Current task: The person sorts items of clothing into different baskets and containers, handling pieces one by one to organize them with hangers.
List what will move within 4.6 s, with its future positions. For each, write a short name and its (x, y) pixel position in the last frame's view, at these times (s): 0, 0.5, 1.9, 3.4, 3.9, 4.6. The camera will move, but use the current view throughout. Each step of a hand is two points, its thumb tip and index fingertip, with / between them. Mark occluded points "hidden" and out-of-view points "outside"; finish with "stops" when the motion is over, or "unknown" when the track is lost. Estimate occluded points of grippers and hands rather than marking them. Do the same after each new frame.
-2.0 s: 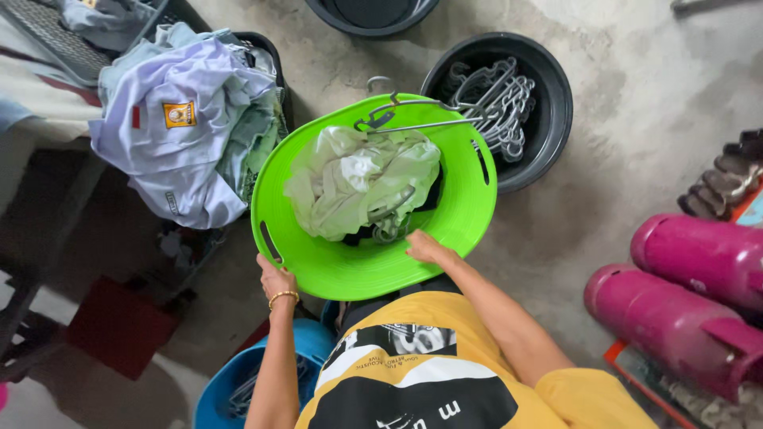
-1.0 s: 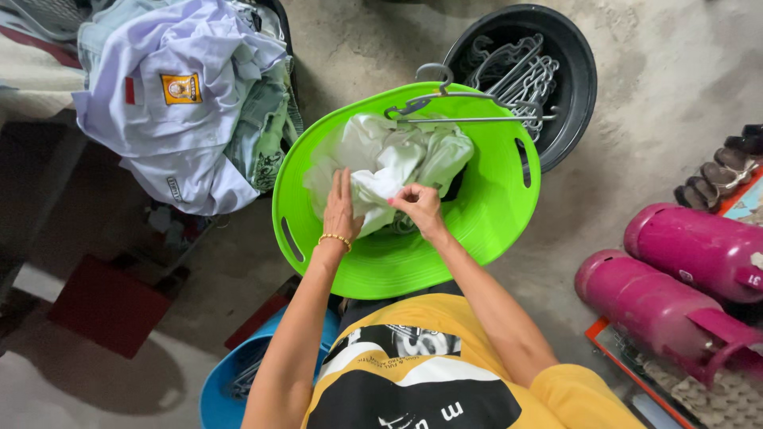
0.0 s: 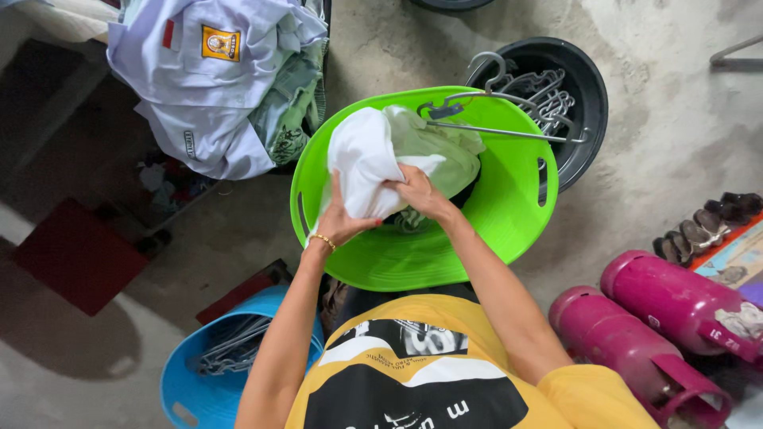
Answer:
small white garment: (361, 164) (375, 186) (349, 196) (384, 186) (375, 219) (374, 224)
gray hanger: hidden (431, 209) (343, 197) (425, 210) (471, 235) (436, 281)
left hand: (373, 217)/(333, 169) (368, 205)/(376, 204) (346, 258)/(342, 245) (371, 255)/(369, 254) (431, 288)/(426, 291) (394, 290)/(391, 292)
right hand: (388, 185)/(378, 171) (398, 220)/(410, 226) (340, 223)/(341, 205) (392, 229)/(388, 215) (432, 249)/(411, 244) (437, 276)/(416, 270)

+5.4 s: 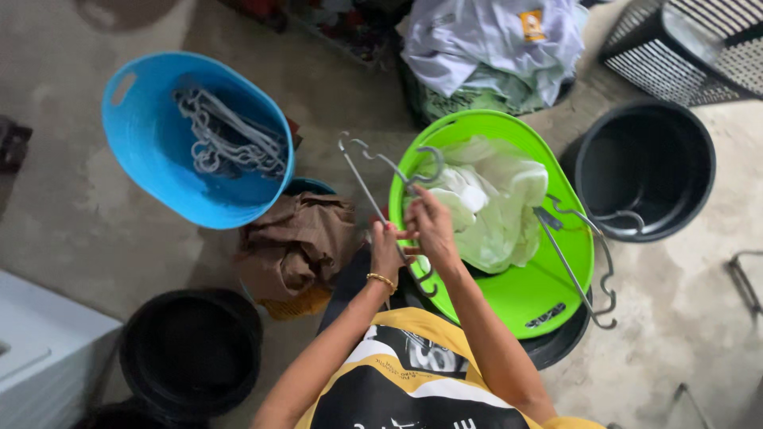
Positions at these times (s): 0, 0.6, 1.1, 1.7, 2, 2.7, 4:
small white garment: (457, 197) (457, 197) (457, 197) (457, 197) (421, 203) (406, 213) (311, 295)
gray hanger: (391, 203) (251, 191) (200, 137) hidden hidden hidden hidden
left hand: (388, 223)/(393, 227) (301, 211)/(306, 209) (241, 171)/(239, 168) (293, 191)/(293, 183) (367, 205)/(373, 200) (380, 230)/(392, 219) (317, 317)/(296, 289)
right hand: (412, 207)/(409, 191) (304, 240)/(290, 217) (241, 190)/(226, 163) (349, 171)/(346, 147) (436, 200)/(452, 189) (421, 219)/(437, 180) (305, 323)/(344, 268)

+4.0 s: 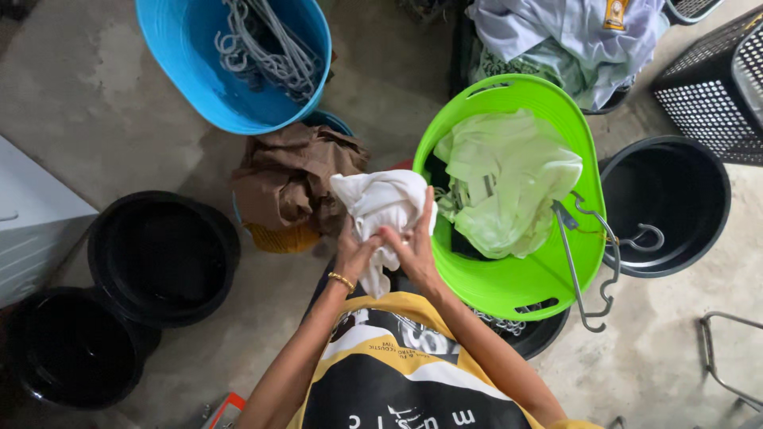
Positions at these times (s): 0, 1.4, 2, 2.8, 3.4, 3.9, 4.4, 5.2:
small white garment: (384, 212) (316, 202) (321, 214) (325, 205) stops
gray hanger: hidden hidden hidden hidden (516, 190) (516, 190) (516, 190) (495, 187)
brown garment: (292, 176) (332, 185) (322, 197) (336, 175) stops
left hand: (381, 238)/(363, 205) (339, 198)/(312, 180) (328, 203)/(315, 192) (364, 218)/(359, 193) (487, 243)/(501, 232) (497, 247)/(500, 235) (496, 239)/(497, 229) (479, 214)/(476, 194)
right hand: (385, 233)/(431, 193) (356, 195)/(362, 187) (345, 190)/(343, 183) (365, 234)/(368, 212) (561, 255)/(575, 246) (495, 221)/(509, 195) (494, 231)/(500, 218) (517, 239)/(508, 233)

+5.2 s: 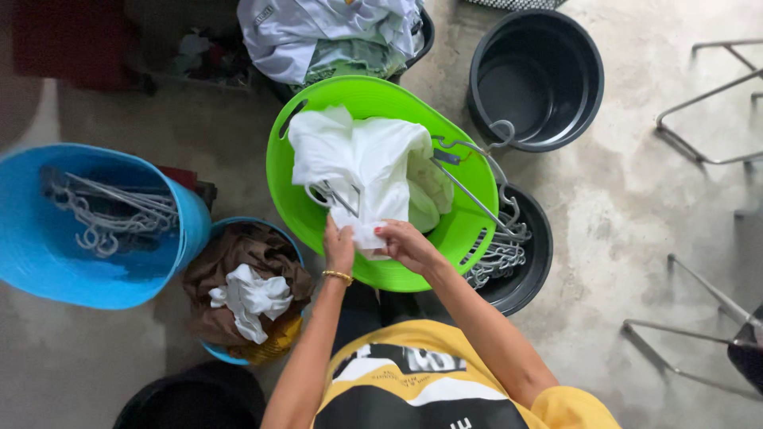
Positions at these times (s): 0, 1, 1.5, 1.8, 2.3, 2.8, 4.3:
large white garment: (361, 173) (356, 187) (362, 192) (360, 194) (358, 185) (358, 194) (358, 194)
gray hanger: (334, 197) (367, 173) (365, 185) (375, 190) (397, 239) (415, 218) (129, 245)
left hand: (347, 227)/(335, 210) (359, 254)/(342, 224) (379, 260)/(368, 253) (364, 282)/(366, 282) (343, 246)/(338, 239) (388, 247)/(367, 223) (174, 262)/(167, 261)
right hand: (380, 232)/(372, 231) (368, 192)/(363, 189) (362, 204)/(360, 203) (373, 181)/(369, 183) (414, 228)/(407, 236) (416, 233)/(413, 222) (188, 261)/(179, 244)

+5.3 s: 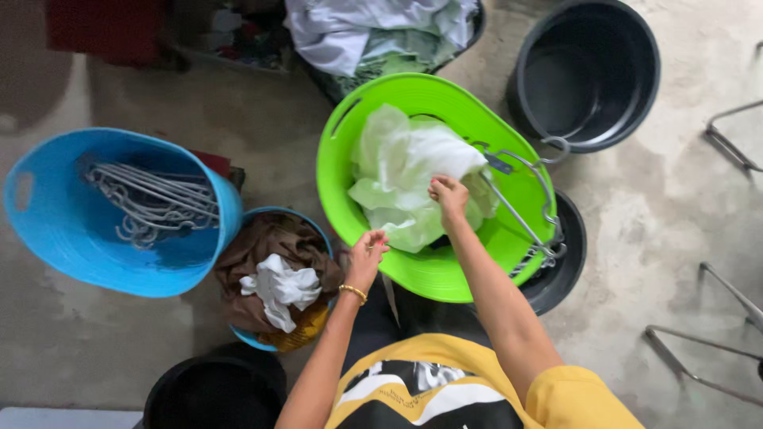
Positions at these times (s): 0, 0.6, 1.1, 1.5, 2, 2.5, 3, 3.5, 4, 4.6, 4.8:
large white garment: (415, 173) (390, 173) (394, 178) (383, 185) (387, 212) (415, 194) (417, 235) (378, 246) (297, 322) (277, 294) (277, 294)
left hand: (383, 242)/(384, 233) (383, 226)/(377, 224) (391, 243)/(378, 226) (384, 224)/(381, 201) (355, 255)/(341, 224) (397, 275)/(379, 247) (405, 314)/(396, 281) (341, 355)/(327, 338) (294, 409)/(267, 415) (344, 325)/(341, 310) (418, 288)/(418, 274)
right hand: (434, 179)/(433, 174) (414, 225)/(415, 208) (421, 196)/(420, 189) (414, 250)/(409, 241) (413, 254)/(411, 216) (453, 237)/(433, 230) (426, 293)/(411, 257) (412, 271)/(389, 259) (292, 342)/(286, 335) (396, 270)/(392, 259) (499, 252)/(524, 239)

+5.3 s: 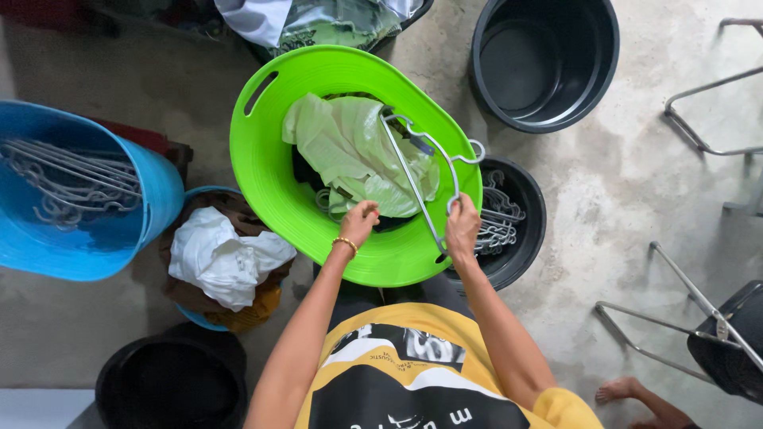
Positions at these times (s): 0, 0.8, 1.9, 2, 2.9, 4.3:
cream white shirt: (358, 155) (364, 156) (353, 159) (357, 163) (338, 209) (346, 175)
gray hanger: (429, 179) (439, 140) (425, 171) (424, 181) hidden hidden
dark gray hanger: (331, 199) (341, 198) (320, 164) (321, 167) (342, 179) (386, 143)
left hand: (374, 213)/(376, 205) (361, 199)/(357, 200) (319, 182)/(312, 170) (320, 180)/(315, 169) (337, 187)/(337, 185) (314, 178)/(292, 174)
right hand: (457, 203)/(457, 194) (461, 174)/(461, 157) (447, 186)/(450, 176) (443, 185)/(456, 167) (379, 200)/(376, 164) (399, 143)/(395, 135)

